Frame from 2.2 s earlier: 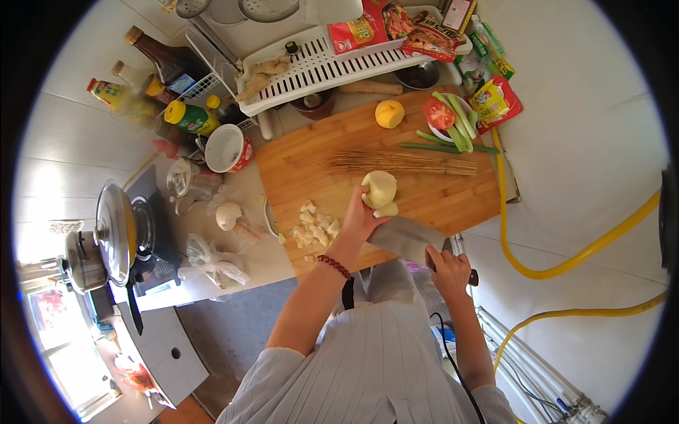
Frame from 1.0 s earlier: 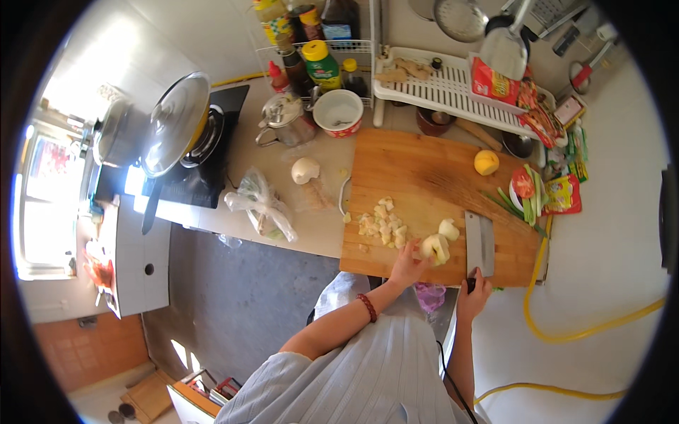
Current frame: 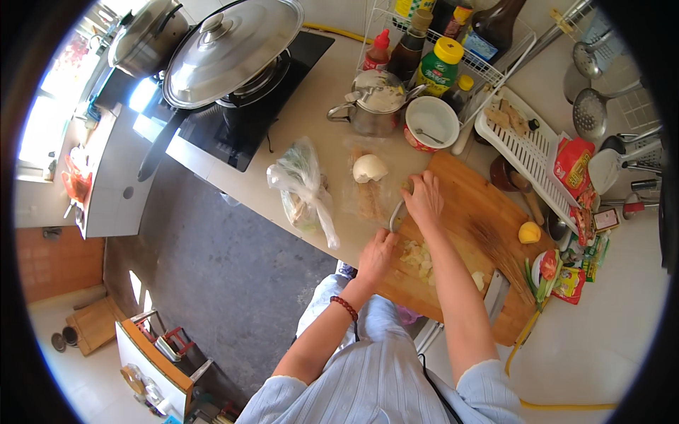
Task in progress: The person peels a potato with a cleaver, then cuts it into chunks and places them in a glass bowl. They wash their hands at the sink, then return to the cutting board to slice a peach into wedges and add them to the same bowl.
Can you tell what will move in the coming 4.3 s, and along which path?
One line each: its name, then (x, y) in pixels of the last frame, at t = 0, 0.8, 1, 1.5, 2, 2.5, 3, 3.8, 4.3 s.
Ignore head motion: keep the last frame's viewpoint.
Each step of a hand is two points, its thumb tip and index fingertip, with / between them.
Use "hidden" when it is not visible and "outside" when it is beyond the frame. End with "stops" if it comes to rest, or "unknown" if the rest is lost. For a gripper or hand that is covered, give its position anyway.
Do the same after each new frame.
bunch of pale fruit peels: (417, 258) (435, 242) (416, 261) (422, 255) (418, 258) (406, 256) (370, 307) (396, 312) (379, 303)
left hand: (393, 247)/(394, 240) (405, 273)/(409, 268) (401, 273)/(409, 258) (406, 259)/(412, 239) (402, 264)/(409, 250) (358, 296)/(365, 304) (380, 288)/(391, 296) (400, 286)/(409, 289) (373, 285)/(385, 280)
right hand: (406, 191)/(412, 180) (401, 221)/(402, 216) (402, 219)/(403, 216) (434, 248)/(434, 242) (426, 264)/(435, 252) (400, 257)/(412, 246) (369, 306)/(374, 299) (416, 305)/(414, 300) (424, 266)/(430, 261)

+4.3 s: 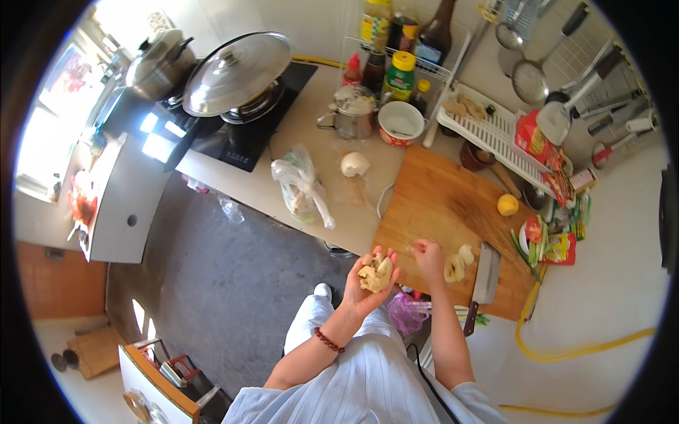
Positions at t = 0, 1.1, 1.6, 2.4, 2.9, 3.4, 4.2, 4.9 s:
bunch of pale fruit peels: (375, 275) (140, 263) (110, 207) (100, 132) (101, 108) (101, 108) (98, 126) (95, 129)
left hand: (367, 257)/(377, 250) (145, 255)/(142, 246) (108, 205)/(106, 199) (99, 131)/(99, 128) (99, 110)/(99, 108) (99, 111)/(98, 110) (97, 129)/(96, 129) (93, 134)/(93, 133)
right hand: (414, 249)/(419, 244) (133, 261)/(131, 258) (98, 189)/(95, 187) (119, 112)/(118, 110) (95, 78)/(93, 74) (76, 84)/(76, 82) (63, 112)/(63, 121) (79, 67)/(81, 63)

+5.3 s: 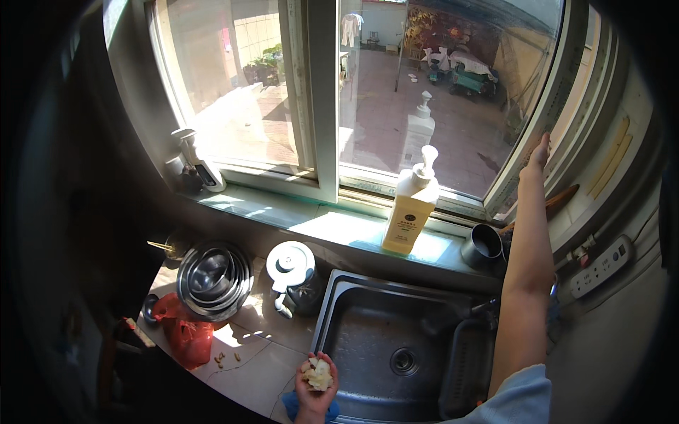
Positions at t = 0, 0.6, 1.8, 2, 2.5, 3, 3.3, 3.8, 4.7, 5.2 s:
bunch of pale fruit peels: (317, 374) (362, 313) (581, 279) (617, 184) hidden hidden hidden hidden hidden hidden
sliding window pane with white frame: (437, 95) (441, 93) (441, 93) (441, 93) (441, 93) (441, 93) (441, 93) (422, 78) (456, 92) (449, 71)
small scrap of peel: hidden hidden hidden hidden (363, 325) (463, 278) (539, 91) hidden hidden hidden
left hand: (304, 363)/(307, 355) (342, 299)/(353, 286) (366, 293)/(390, 286) (358, 308)/(373, 307) (342, 291)/(364, 282) (337, 284)/(370, 267) (340, 315)/(359, 306) (315, 348)/(323, 340) (298, 361)/(304, 354) (252, 399)/(257, 392)
right hand: (546, 132)/(540, 138) (472, 190)/(448, 165) (600, 294)/(609, 262) (629, 181)/(627, 155) (511, 173)/(509, 158) (470, 288)/(481, 286) (561, 120)/(572, 118) (482, 167)/(474, 157) (522, 175)/(524, 172) (486, 143)/(480, 127)

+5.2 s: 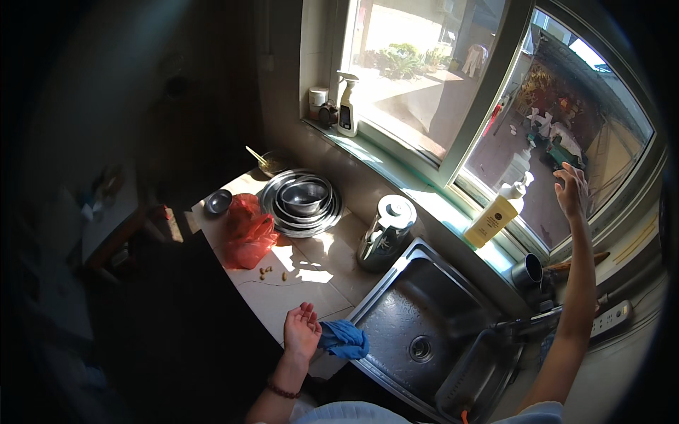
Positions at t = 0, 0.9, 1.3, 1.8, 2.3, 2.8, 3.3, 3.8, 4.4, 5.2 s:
glass bowl with yellow fruit chunks: hidden (106, 201) (106, 201) (106, 201) (106, 201) (106, 201) (106, 201) (106, 201) (106, 201) (66, 235)
left hand: (298, 308)/(304, 305) (143, 312)/(132, 301) (106, 311)/(101, 311) unknown
right hand: (559, 188)/(559, 175) (81, 299)/(79, 299) (58, 347)/(56, 349) (87, 352)/(87, 353) unknown

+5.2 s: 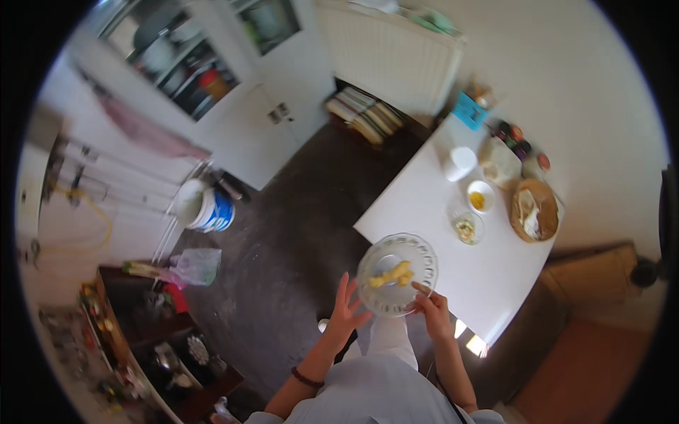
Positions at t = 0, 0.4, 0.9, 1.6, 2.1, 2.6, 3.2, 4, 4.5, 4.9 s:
glass bowl with yellow fruit chunks: (397, 275) (169, 358) (130, 355) (112, 353) (112, 349) stops
left hand: (370, 311)/(350, 277) (192, 377)/(178, 348) (147, 363)/(145, 352) (122, 356)/(128, 358) (123, 350)/(127, 354) (124, 351)/(129, 354) (112, 315)/(119, 328) stops
right hand: (421, 295)/(414, 284) (209, 347)/(198, 329) (149, 344)/(145, 344) (70, 358)/(71, 359) (69, 326)/(74, 324) (111, 293)/(107, 293) (112, 294)/(108, 295) (104, 301)/(105, 301) stops

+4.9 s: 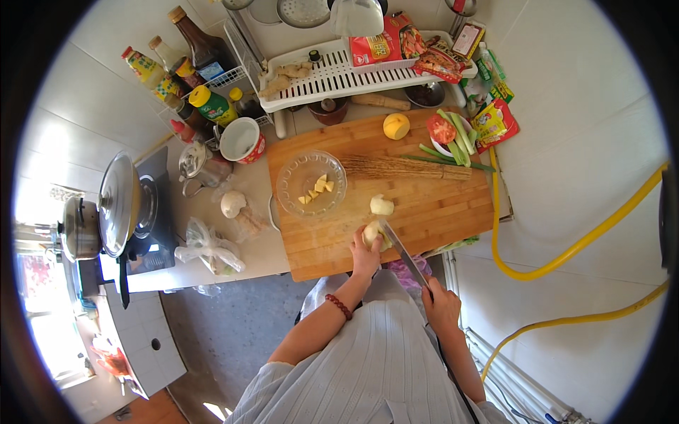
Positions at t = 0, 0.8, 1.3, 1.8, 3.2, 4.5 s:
cleaver with dark handle: (401, 251) (397, 249) (391, 240) (381, 234) (436, 229) (373, 268)
peeled pale peach: (377, 236) (376, 236) (375, 236) (371, 239) (334, 242) (329, 246)
left hand: (380, 237)/(365, 226) (380, 239)/(366, 227) (378, 237)/(366, 227) (367, 239)/(363, 229) (322, 247)/(334, 228) (331, 253)/(323, 237)
right hand: (425, 290)/(427, 284) (419, 287)/(423, 285) (411, 274)/(416, 270) (403, 266)/(407, 262) (437, 266)/(438, 264) (396, 289)/(398, 286)

